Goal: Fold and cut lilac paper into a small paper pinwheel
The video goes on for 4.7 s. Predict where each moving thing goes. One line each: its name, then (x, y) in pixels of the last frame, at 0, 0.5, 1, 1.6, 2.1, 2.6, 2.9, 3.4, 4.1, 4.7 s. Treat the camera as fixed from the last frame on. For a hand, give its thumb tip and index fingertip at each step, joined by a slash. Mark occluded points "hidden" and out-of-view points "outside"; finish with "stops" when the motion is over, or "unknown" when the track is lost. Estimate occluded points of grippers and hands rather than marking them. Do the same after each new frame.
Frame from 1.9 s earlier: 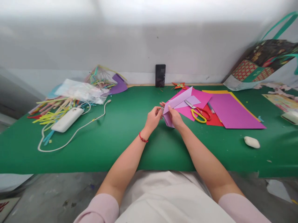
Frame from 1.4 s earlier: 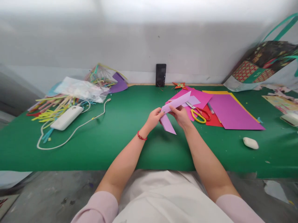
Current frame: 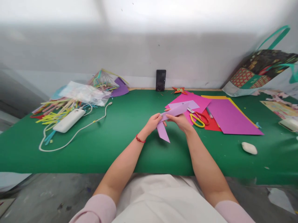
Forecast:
right hand: (167, 115)/(166, 110) (165, 113)/(163, 110) (163, 114)/(165, 114) (161, 114)/(163, 115) (162, 115)/(164, 115) (164, 112)/(162, 111) (163, 114)/(160, 112) (166, 115)/(163, 111) (168, 115)/(166, 113) (168, 116)/(165, 113)

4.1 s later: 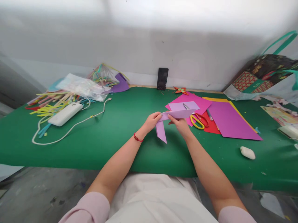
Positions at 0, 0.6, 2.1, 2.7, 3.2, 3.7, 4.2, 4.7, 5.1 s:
folded lilac paper strip: (167, 116) (167, 116) (161, 110) (160, 112) (161, 115) stops
left hand: (162, 115)/(162, 119) (163, 115)/(161, 120) (158, 112)/(157, 117) (162, 115)/(160, 116) (165, 116)/(162, 126) (165, 119)/(165, 127) stops
right hand: (168, 115)/(166, 112) (168, 116)/(165, 112) (172, 111)/(166, 115) (163, 115)/(163, 121) (164, 114)/(166, 119) (167, 113)/(169, 121) stops

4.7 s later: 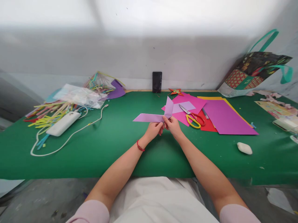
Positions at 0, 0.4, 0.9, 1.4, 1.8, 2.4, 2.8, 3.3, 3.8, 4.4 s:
left hand: (162, 124)/(163, 129) (162, 123)/(164, 129) (162, 123)/(164, 129) (162, 123)/(162, 129) (161, 120)/(162, 130) (158, 118)/(159, 129) (163, 124)/(163, 115) (164, 127)/(162, 124) (163, 122)/(162, 116) (165, 123)/(163, 125)

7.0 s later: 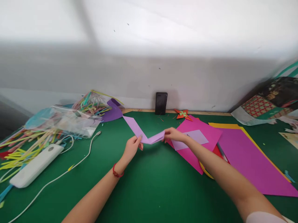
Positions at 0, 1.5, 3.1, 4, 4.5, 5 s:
folded lilac paper strip: (145, 138) (152, 151) (159, 152) (155, 154) (158, 160) (164, 164)
left hand: (145, 135)/(143, 145) (152, 148)/(151, 157) (161, 156)/(160, 150) (158, 157)/(158, 156) (163, 161)/(160, 175) (167, 173)/(165, 155)
right hand: (160, 138)/(161, 137) (158, 113)/(161, 110) unknown

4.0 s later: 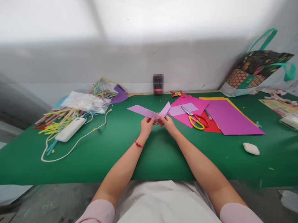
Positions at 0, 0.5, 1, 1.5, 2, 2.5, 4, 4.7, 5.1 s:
folded lilac paper strip: (154, 115) (156, 117) (160, 119) (158, 117) (160, 114) (160, 120) (158, 115) stops
left hand: (156, 116)/(156, 117) (160, 120)/(158, 128) (162, 123)/(161, 116) (161, 119)/(159, 121) (164, 120)/(162, 125) (163, 123)/(161, 128) (159, 119)/(157, 127) (158, 119)/(158, 124) (159, 123)/(160, 127)
right hand: (158, 116)/(157, 116) (158, 116)/(162, 123) (160, 118)/(163, 125) (157, 118)/(164, 126) (159, 119)/(163, 125) (161, 122)/(165, 127) (160, 117)/(166, 128) (158, 119)/(160, 122) (158, 120)/(160, 122)

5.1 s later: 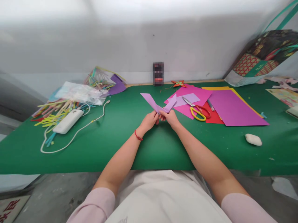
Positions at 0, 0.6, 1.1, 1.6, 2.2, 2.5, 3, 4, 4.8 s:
folded lilac paper strip: (157, 108) (157, 108) (157, 109) (157, 108) (158, 108) (161, 107) (163, 106) (163, 104) (160, 105)
left hand: (158, 114)/(159, 118) (157, 115)/(158, 120) (157, 115)/(157, 120) (157, 115)/(157, 120) (158, 114)/(159, 120) (163, 112)/(163, 116) (165, 113)/(163, 120) (165, 113)/(163, 120) (158, 110)/(165, 116)
right hand: (158, 111)/(160, 113) (157, 111)/(160, 115) (156, 111)/(160, 115) (157, 111)/(160, 114) (158, 111)/(161, 112) (161, 111)/(166, 116) (162, 115)/(164, 118) (163, 105)/(164, 117) (161, 107)/(159, 113)

